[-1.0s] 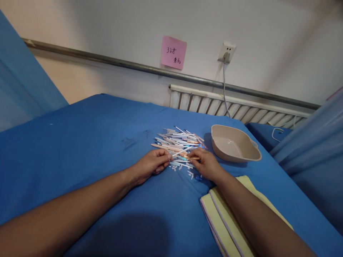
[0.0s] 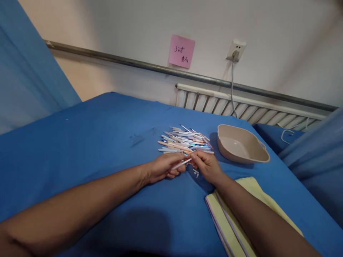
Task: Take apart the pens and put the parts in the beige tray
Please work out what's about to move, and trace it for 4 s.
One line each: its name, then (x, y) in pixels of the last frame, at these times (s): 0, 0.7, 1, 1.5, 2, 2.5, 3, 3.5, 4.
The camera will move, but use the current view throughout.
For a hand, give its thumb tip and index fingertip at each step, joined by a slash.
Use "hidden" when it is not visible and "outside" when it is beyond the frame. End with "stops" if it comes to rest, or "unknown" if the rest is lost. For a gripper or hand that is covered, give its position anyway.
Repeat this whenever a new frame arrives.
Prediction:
pale pink pen: (181, 164) (181, 165) (187, 160) (177, 147) (178, 148) (181, 154) (184, 161) (186, 167) (187, 163)
left hand: (188, 157)/(190, 165) (189, 162)/(188, 164) (189, 161)/(186, 164) (179, 150)/(176, 154) (180, 151)/(176, 154) (182, 156)/(179, 159) (183, 162)/(182, 166) (183, 165)/(184, 161) (184, 162)/(182, 157)
right hand: (192, 156)/(189, 163) (190, 155)/(192, 156) (193, 153)/(193, 158) (206, 145)/(204, 147) (210, 155)/(209, 155) (201, 150)/(198, 148) (193, 162)/(188, 158) (191, 170)/(188, 168) (190, 166)/(187, 165)

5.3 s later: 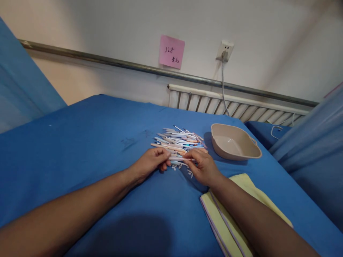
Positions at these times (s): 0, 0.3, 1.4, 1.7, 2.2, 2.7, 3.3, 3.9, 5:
pale pink pen: (179, 158) (179, 157) (226, 147) (227, 148) (229, 150) stops
left hand: (173, 153)/(171, 158) (173, 154)/(173, 155) (170, 152)/(168, 149) (169, 151)/(168, 148) (168, 149)/(167, 146) (164, 152)/(166, 151) (164, 159)/(166, 161) (166, 164)/(166, 164) (168, 159)/(168, 160)
right hand: (185, 161)/(183, 159) (185, 161)/(183, 158) (232, 148)/(230, 147) (215, 137)/(210, 137) (201, 151)/(199, 151) (186, 166)/(181, 162) (188, 164)/(186, 164) (194, 150)/(192, 153) (202, 143)/(200, 147)

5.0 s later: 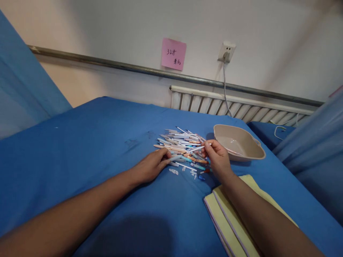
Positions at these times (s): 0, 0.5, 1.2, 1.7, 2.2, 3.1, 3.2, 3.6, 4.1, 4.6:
grey-blue pen barrel: (175, 158) (176, 159) (178, 169) (175, 172) (178, 171) stops
white pen refill: (197, 148) (196, 151) (198, 155) (198, 155) (198, 155) (193, 154) (193, 155) (193, 153) (188, 158) (185, 162)
left hand: (172, 160)/(172, 160) (173, 161)/(172, 161) (175, 175)/(177, 175) (171, 174)/(174, 173) (179, 167)/(183, 166) (181, 163)/(182, 162) (181, 163)/(182, 163) (181, 159)/(182, 159) (177, 158)/(177, 159) (178, 164)/(177, 157)
right hand: (206, 143)/(203, 147) (203, 146)/(200, 149) (204, 144)/(202, 151) (200, 150)/(201, 153) (200, 149)/(201, 153) (196, 150)/(197, 154) (196, 151)/(196, 154) (198, 150)/(198, 153) (191, 158)/(189, 161) (188, 161)/(189, 165)

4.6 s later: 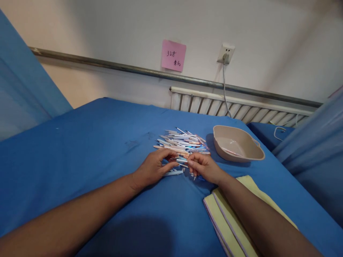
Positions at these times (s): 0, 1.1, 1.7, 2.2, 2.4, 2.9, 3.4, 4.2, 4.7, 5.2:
light blue pen: (177, 160) (172, 154) (172, 154) (172, 154) (172, 155) (175, 160) (187, 169) (175, 166) (176, 164) (176, 162)
white pen refill: (185, 163) (189, 155) (187, 156) (187, 155) (188, 156) (190, 160) (193, 164) (183, 153) stops
left hand: (177, 165)/(177, 159) (170, 157)/(170, 154) (171, 157)/(171, 155) (171, 157)/(170, 155) (170, 157)/(170, 156) (175, 164)/(176, 161) (184, 174)/(186, 178) (180, 164)/(179, 165) stops
right hand: (188, 162)/(189, 166) (195, 155)/(196, 161) (195, 157)/(196, 161) (195, 157)/(196, 160) (195, 158)/(196, 161) (191, 162)/(187, 162) (212, 147)/(188, 146) (208, 163)/(210, 166) (208, 163)/(210, 167) (198, 167)/(198, 165)

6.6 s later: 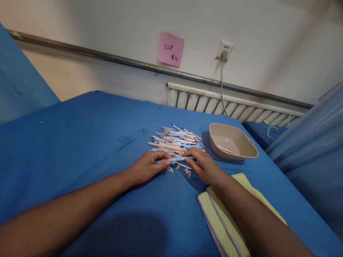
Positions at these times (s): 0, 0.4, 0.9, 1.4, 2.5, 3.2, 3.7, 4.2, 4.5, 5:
light blue pen: (173, 160) (174, 160) (172, 159) (176, 160) (172, 148) (170, 148) (174, 155) (176, 158) (175, 159) (177, 161)
turquoise pen top half: (185, 158) (185, 159) (185, 159) (185, 160) (178, 141) (176, 142) (181, 150) (184, 155) (185, 156) (185, 159)
left hand: (172, 163)/(173, 167) (171, 153)/(173, 160) (174, 162)/(170, 159) (173, 157)/(173, 152) (173, 158)/(173, 153) (170, 155)/(170, 154) (172, 162)/(173, 163) (172, 165)/(175, 166) (173, 165)/(179, 162) (174, 166)/(177, 167)
right hand: (186, 162)/(181, 158) (183, 164)/(180, 160) (184, 164)/(181, 160) (184, 164)/(180, 159) (197, 173)/(199, 171) (204, 171)/(201, 169) (194, 158)/(195, 158) (192, 154)/(193, 155) (193, 155)/(192, 156) (193, 158)/(191, 159)

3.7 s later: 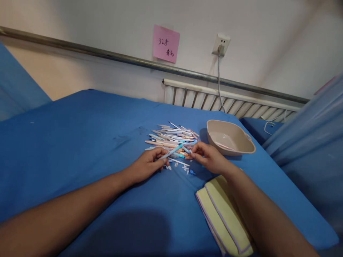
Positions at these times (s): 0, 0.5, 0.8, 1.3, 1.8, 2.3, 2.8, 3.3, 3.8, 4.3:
light blue pen: (171, 153) (173, 156) (172, 157) (174, 160) (175, 159) (178, 160) (202, 131) (235, 125) (225, 137) (225, 143)
turquoise pen top half: (178, 148) (182, 153) (182, 154) (183, 157) (183, 156) (185, 158) (210, 128) (242, 124) (229, 138) (229, 145)
small brown pen topper: hidden hidden hidden hidden hidden (192, 156) (219, 124) (250, 124) (234, 140) (236, 147)
left hand: (169, 160)/(170, 161) (169, 163)/(173, 164) (170, 163)/(176, 160) (171, 164)/(175, 165) (172, 164)/(172, 170) (174, 165)/(175, 172) (200, 136)/(197, 136) (227, 127)/(227, 127) (230, 130)/(228, 127) (224, 134)/(224, 134)
right hand: (191, 156)/(192, 156) (190, 151)/(191, 153) (190, 153)/(189, 154) (190, 155)/(189, 157) (188, 155)/(179, 148) (207, 140)/(188, 135) (186, 149)/(184, 157) (177, 163)/(176, 162) (179, 162)/(174, 162) (181, 158)/(179, 160)

